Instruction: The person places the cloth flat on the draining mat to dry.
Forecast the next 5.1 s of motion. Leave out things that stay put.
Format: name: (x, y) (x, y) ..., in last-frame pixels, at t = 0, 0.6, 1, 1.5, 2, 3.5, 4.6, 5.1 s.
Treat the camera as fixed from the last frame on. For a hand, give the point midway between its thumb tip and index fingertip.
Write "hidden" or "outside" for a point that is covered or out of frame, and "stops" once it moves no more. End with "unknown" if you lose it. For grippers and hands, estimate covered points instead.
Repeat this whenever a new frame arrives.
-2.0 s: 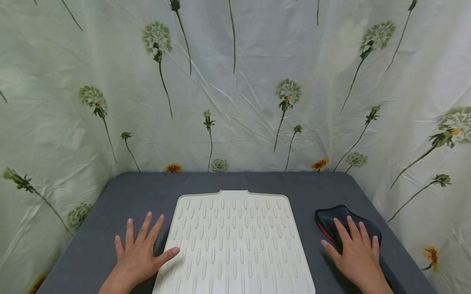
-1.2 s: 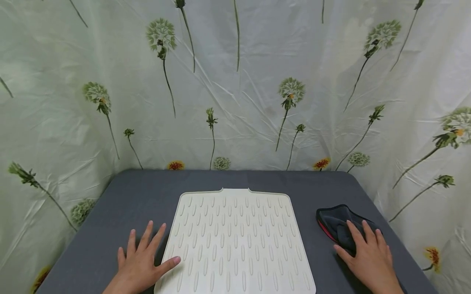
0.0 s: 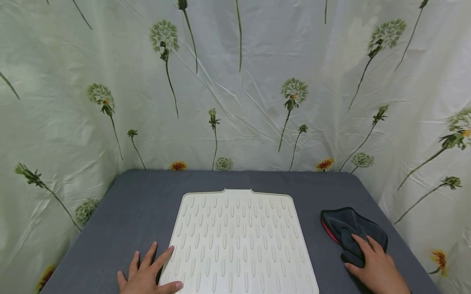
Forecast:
dark blue-gray cloth: (354, 234) (354, 235) (353, 236) (351, 236) (353, 228) (303, 209) (244, 212) (229, 221)
right hand: (348, 255) (351, 242) (355, 246) (361, 247) (367, 239) (321, 218) (260, 218) (242, 224)

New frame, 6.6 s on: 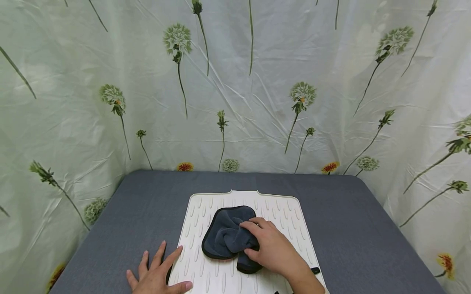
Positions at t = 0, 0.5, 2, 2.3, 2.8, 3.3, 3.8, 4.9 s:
dark blue-gray cloth: (234, 238) (247, 242) stops
right hand: (241, 239) (283, 217) (288, 252) (290, 257) (291, 259) (292, 262) (292, 260) (311, 251)

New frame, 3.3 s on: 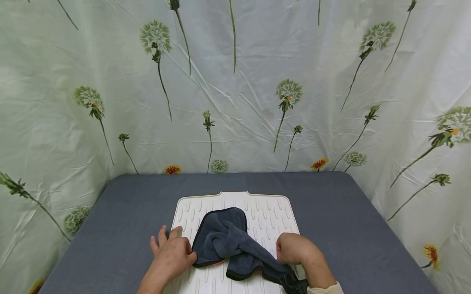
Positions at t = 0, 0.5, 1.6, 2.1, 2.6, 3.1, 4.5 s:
left hand: (188, 260) (187, 260) (174, 251) (169, 245) (168, 246) (170, 245) (180, 245)
right hand: (282, 263) (282, 261) (300, 251) (305, 250) (303, 241) (284, 233) (239, 282)

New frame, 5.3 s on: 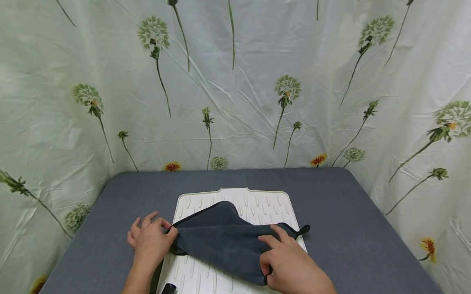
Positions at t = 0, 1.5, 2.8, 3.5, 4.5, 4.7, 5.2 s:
dark blue-gray cloth: (230, 242) (236, 246) (239, 247) (240, 243) (232, 237) stops
left hand: (168, 233) (200, 214) (209, 215) (201, 211) (183, 214) (183, 216) (193, 204)
right hand: (267, 281) (288, 246) (293, 243) (296, 236) (285, 214) (281, 217) (284, 229)

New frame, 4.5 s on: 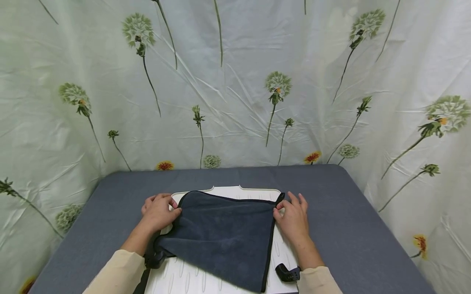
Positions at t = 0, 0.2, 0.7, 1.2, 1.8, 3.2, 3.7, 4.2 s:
left hand: (174, 213) (174, 215) (184, 203) (191, 199) (188, 201) (178, 206) (168, 224) (162, 243)
right hand: (276, 212) (273, 216) (275, 227) (270, 236) (271, 234) (270, 228) (267, 253) (265, 267)

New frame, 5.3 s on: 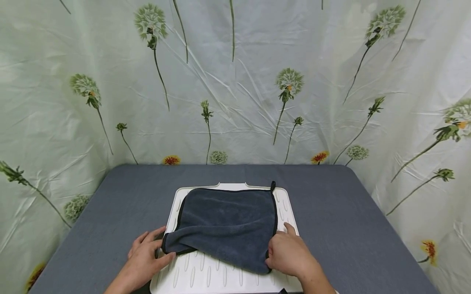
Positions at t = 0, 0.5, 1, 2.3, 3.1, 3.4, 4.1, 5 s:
dark blue-gray cloth: (227, 225) (227, 229) (228, 234) (229, 237) (228, 236) stops
left hand: (172, 251) (171, 261) (165, 275) (175, 225) (183, 200) (181, 203) (179, 199) (176, 221)
right hand: (271, 266) (284, 265) (290, 267) (285, 224) (273, 203) (273, 203) (273, 197) (276, 224)

